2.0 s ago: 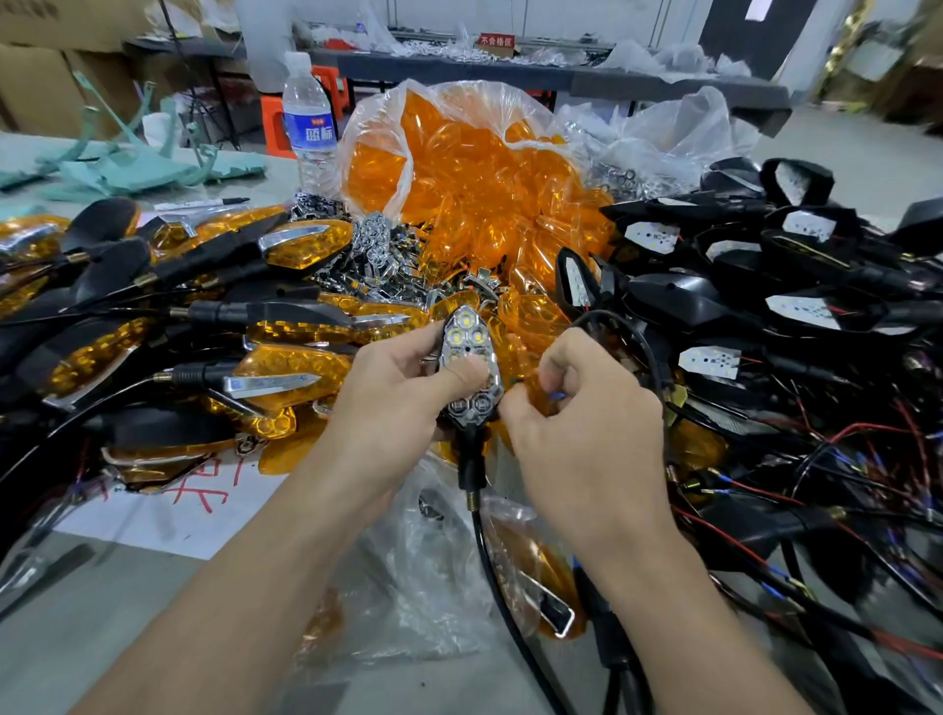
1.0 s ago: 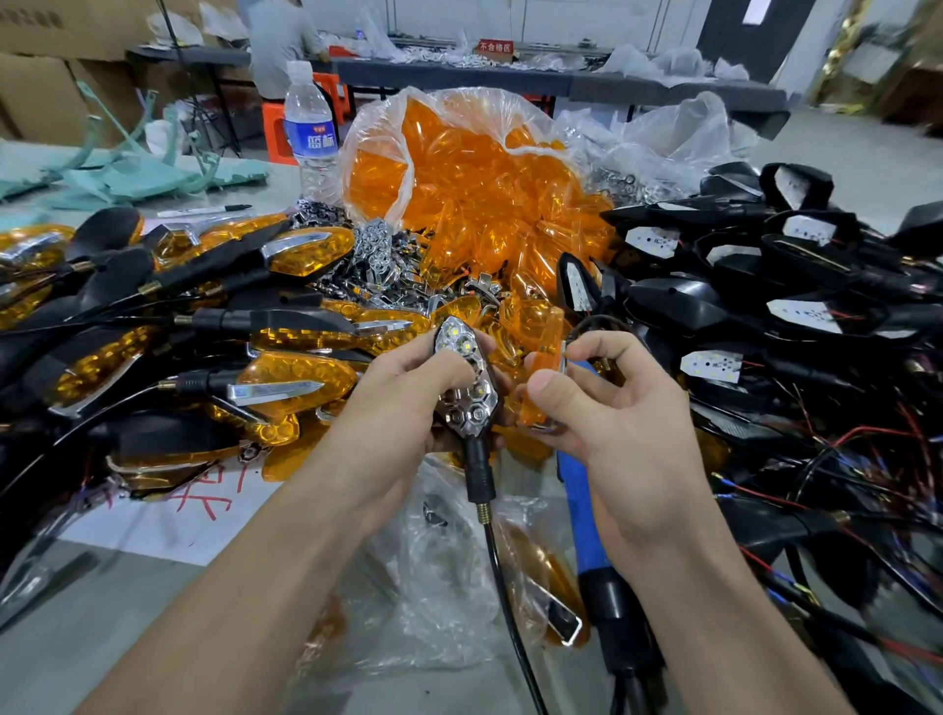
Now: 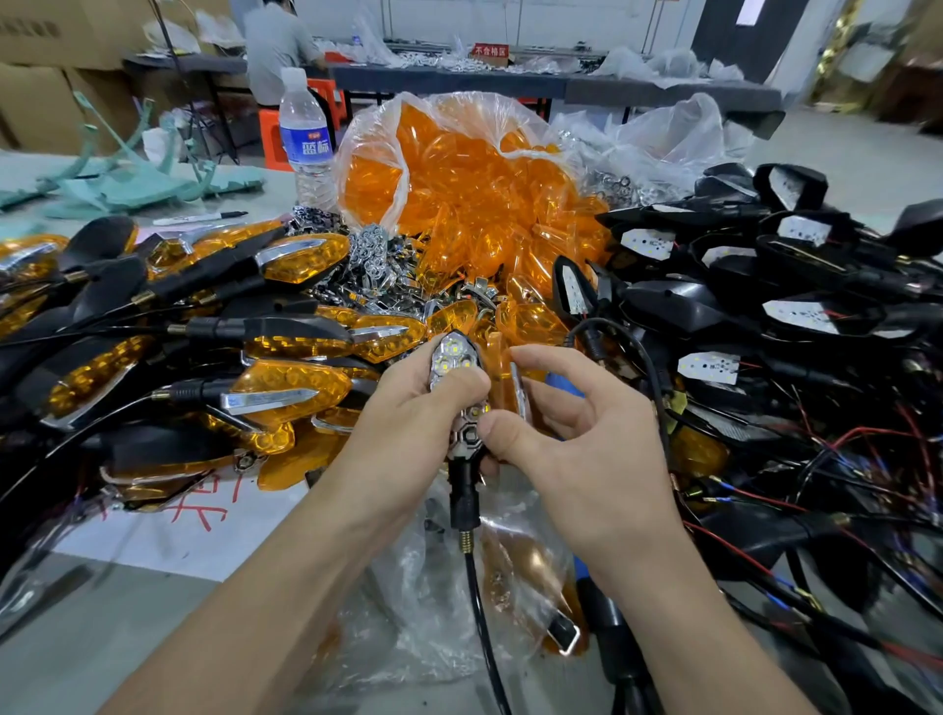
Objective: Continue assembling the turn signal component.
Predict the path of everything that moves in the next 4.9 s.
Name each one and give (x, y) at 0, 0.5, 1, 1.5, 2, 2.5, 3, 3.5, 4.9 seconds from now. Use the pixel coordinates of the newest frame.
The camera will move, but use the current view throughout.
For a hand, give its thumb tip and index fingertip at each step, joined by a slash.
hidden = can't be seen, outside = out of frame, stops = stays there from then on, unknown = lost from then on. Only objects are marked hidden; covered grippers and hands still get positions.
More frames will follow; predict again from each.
black turn signal housing with cable: (461, 402) (469, 402) (457, 386) (470, 403) (472, 399) (518, 369) (508, 367) (520, 373) (513, 403)
amber lens with chrome trim: (510, 386) (519, 381) (495, 389) (502, 384) (491, 376) (479, 362) (479, 376) (485, 380) (481, 400)
left hand: (480, 377)/(502, 382) (468, 365)/(508, 360) (471, 353)/(494, 340) (467, 357)/(492, 336) (503, 370)/(503, 340) (458, 338)/(494, 316) (447, 328)/(486, 329) (443, 332)/(490, 330) (455, 337)/(494, 341)
right hand: (481, 427)/(503, 353) (497, 411)/(517, 350) (453, 430)/(498, 349) (473, 423)/(494, 354) (460, 417)/(471, 357) (476, 412)/(477, 354) (477, 418)/(491, 346) (493, 410)/(498, 350) (458, 418)/(478, 345)

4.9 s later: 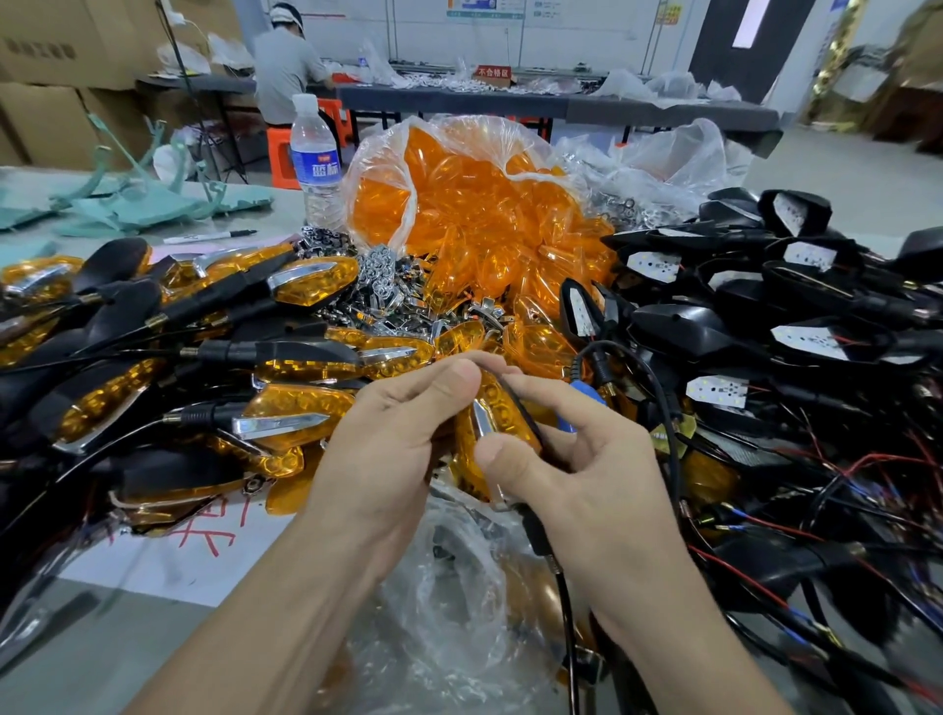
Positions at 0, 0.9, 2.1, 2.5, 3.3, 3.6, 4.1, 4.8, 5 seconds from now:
black turn signal housing with cable: (526, 431) (566, 355) (590, 358) (541, 383) (521, 401) (522, 400) (525, 405) (543, 392) (546, 383)
amber lens with chrome trim: (494, 427) (579, 388) (603, 390) (536, 427) (509, 460) (509, 458) (503, 446) (518, 436) (516, 440)
left hand: (468, 364)/(506, 367) (580, 431)/(596, 321) (538, 388)/(516, 374) (525, 379)/(540, 365) (505, 420)/(562, 393) (505, 416)/(557, 387) (506, 409)/(550, 403) (552, 397)/(574, 372) (547, 413)/(564, 371)
right hand: (471, 446)/(492, 373) (597, 392)/(569, 330) (580, 415)/(603, 365) (506, 448)/(513, 370) (518, 449)/(502, 380) (518, 450)/(504, 378) (507, 460)/(503, 376) (530, 434)/(517, 364) (520, 433)/(517, 370)

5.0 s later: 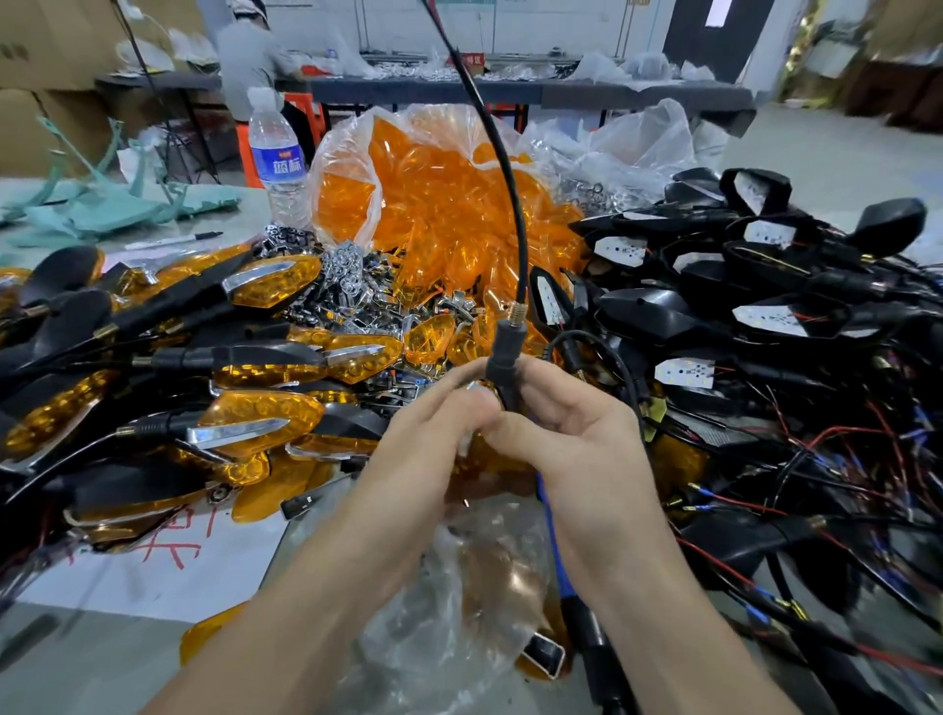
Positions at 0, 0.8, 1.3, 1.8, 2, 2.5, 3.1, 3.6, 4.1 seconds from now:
black turn signal housing with cable: (505, 376) (483, 410) (483, 397) (493, 403) (484, 413) (483, 414) (507, 412) (511, 404) (517, 410)
amber lens with chrome trim: (477, 435) (461, 437) (492, 439) (476, 439) (465, 441) (449, 437) (472, 450) (464, 433) (460, 421)
left hand: (507, 406)/(526, 362) (512, 449)/(494, 408) (490, 403)/(520, 399) (545, 439)/(527, 394) (527, 442)/(520, 416) (505, 435)/(512, 420) (482, 390)/(521, 455) (483, 387)/(504, 414) (502, 442)/(497, 371)
right hand: (482, 428)/(475, 364) (506, 429)/(503, 401) (522, 427)/(530, 394) (517, 431)/(520, 397) (514, 444)/(511, 409) (508, 448)/(504, 408) (504, 422)/(493, 388) (509, 424)/(483, 402) (501, 423)/(492, 406)

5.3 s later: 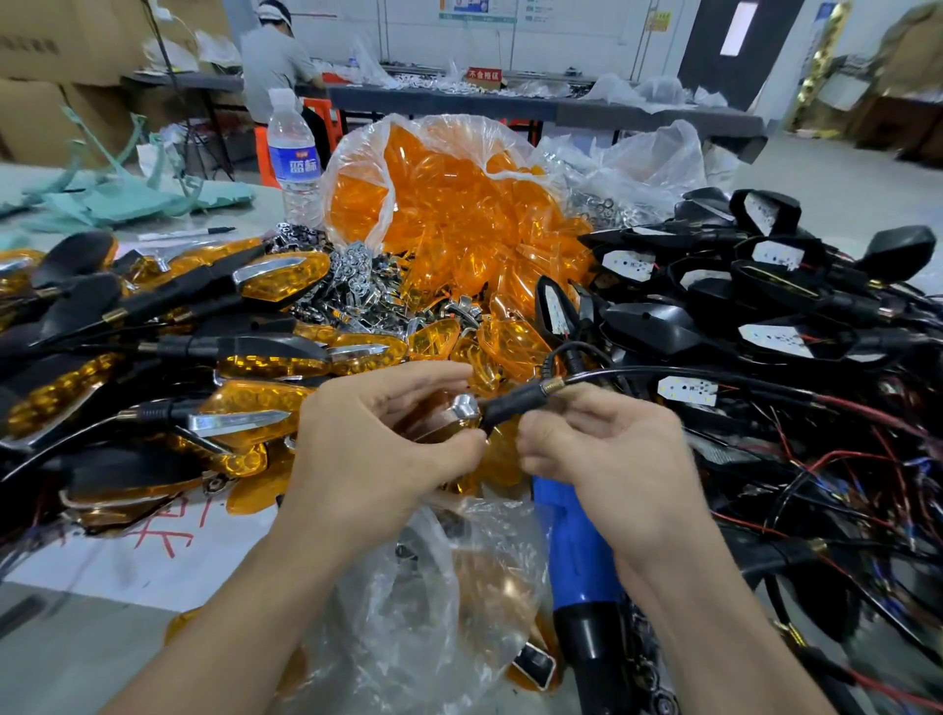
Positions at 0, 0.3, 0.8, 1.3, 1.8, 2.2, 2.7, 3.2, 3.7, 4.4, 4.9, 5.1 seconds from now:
black turn signal housing with cable: (494, 411) (446, 457) (445, 442) (486, 429) (485, 392) (493, 404) (495, 420) (479, 426) (460, 401) (451, 443) (459, 467) (456, 469)
amber lens with chrome trim: (442, 417) (450, 429) (467, 414) (448, 436) (445, 411) (443, 409) (484, 375) (490, 377) (482, 381) (442, 392) (457, 417) (458, 417)
left hand: (478, 437)/(469, 366) (495, 465)/(480, 327) (520, 478)/(488, 329) (510, 487)/(492, 402) (500, 427)/(474, 363) (493, 423)/(473, 377) (495, 395)/(486, 326) (479, 397)/(485, 350) (484, 402)/(492, 356) (437, 381)/(456, 374) (448, 392)/(484, 379) (461, 394)/(492, 375)
right hand: (521, 423)/(517, 409) (509, 399)/(491, 374) (523, 419)/(521, 474) (496, 440)/(476, 444) (502, 431)/(484, 412) (458, 452)/(473, 447) (546, 362)/(518, 492) (514, 398)/(502, 379) (492, 415)/(478, 408) (495, 439)/(486, 396) (452, 471)/(438, 373) (451, 480)/(444, 381)

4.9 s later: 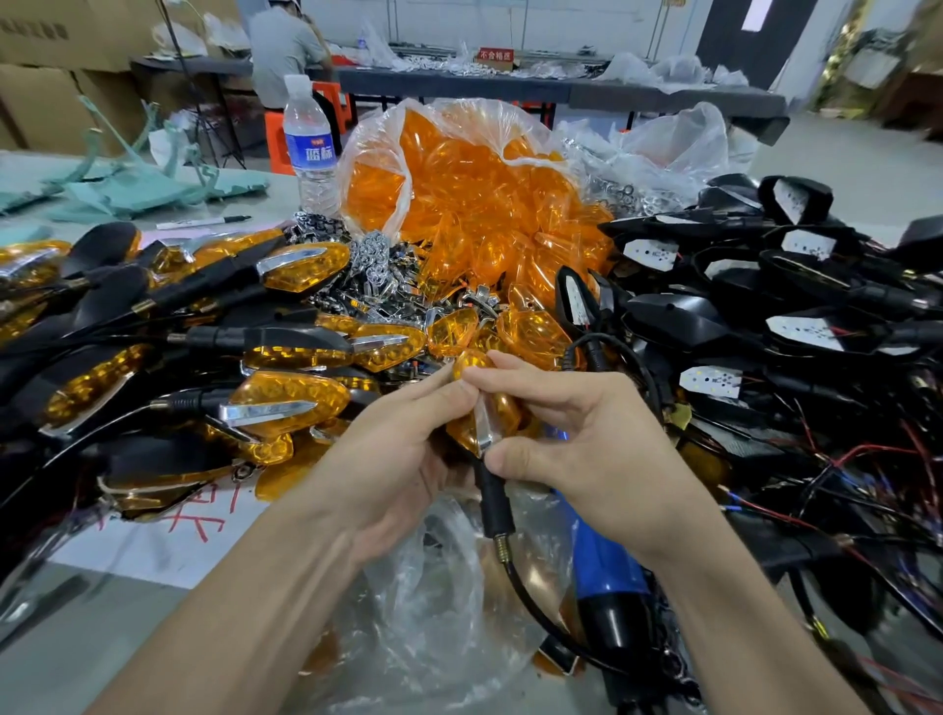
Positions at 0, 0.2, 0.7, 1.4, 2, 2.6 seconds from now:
black turn signal housing with cable: (485, 458) (481, 460) (483, 435) (489, 465) (465, 435) (476, 432)
amber lens with chrome trim: (482, 408) (483, 409) (466, 394) (473, 382) (454, 389) (458, 386)
left hand: (473, 384)/(507, 370) (487, 385)/(516, 367) (480, 385)/(509, 359) (508, 410)/(518, 360) (440, 325)/(457, 363) (436, 327)/(467, 348)
right hand: (477, 463)/(465, 365) (476, 471)/(471, 373) (518, 410)/(500, 353) (465, 443)/(491, 348) (484, 430)/(446, 416) (507, 417)/(460, 399)

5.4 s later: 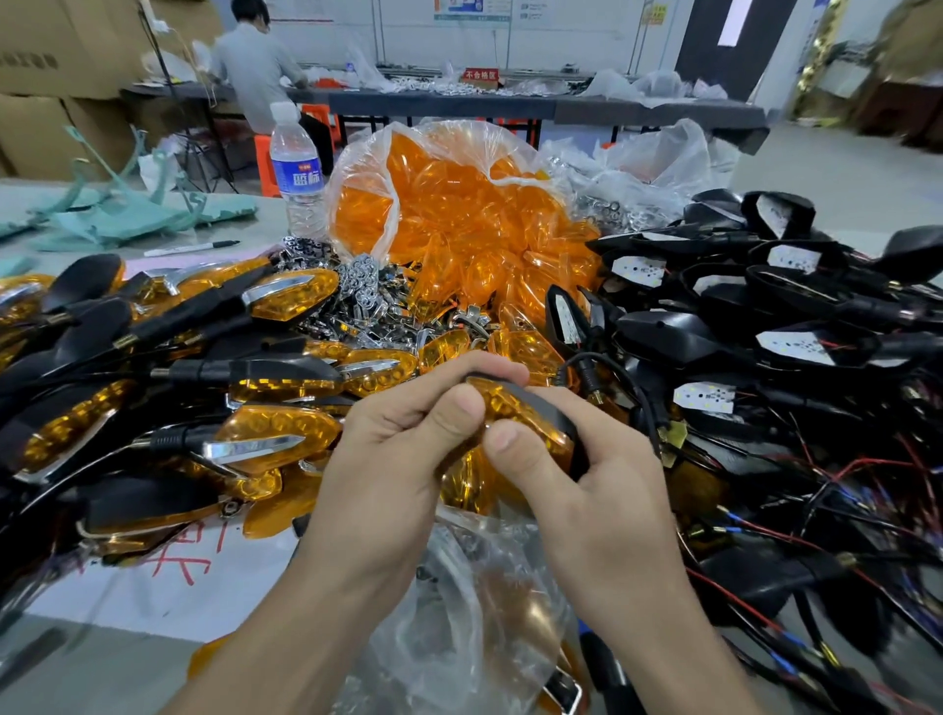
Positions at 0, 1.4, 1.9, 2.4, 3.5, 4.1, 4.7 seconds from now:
black turn signal housing with cable: (542, 407) (520, 441) (517, 426) (417, 410) (418, 388) (466, 435) (482, 439)
amber lens with chrome trim: (516, 423) (465, 420) (467, 426) hidden hidden hidden hidden
left hand: (485, 382)/(519, 369) (420, 384)/(454, 396) (424, 381)/(429, 370) (424, 385)/(440, 341) (415, 380)/(418, 337) (474, 431)/(475, 382) (489, 442)/(493, 387)
right hand: (494, 424)/(482, 400) (512, 493)/(506, 412) (456, 476)/(464, 407) (441, 461)/(397, 422) (475, 443)/(457, 453) (523, 419)/(512, 403) (511, 412)/(512, 423)

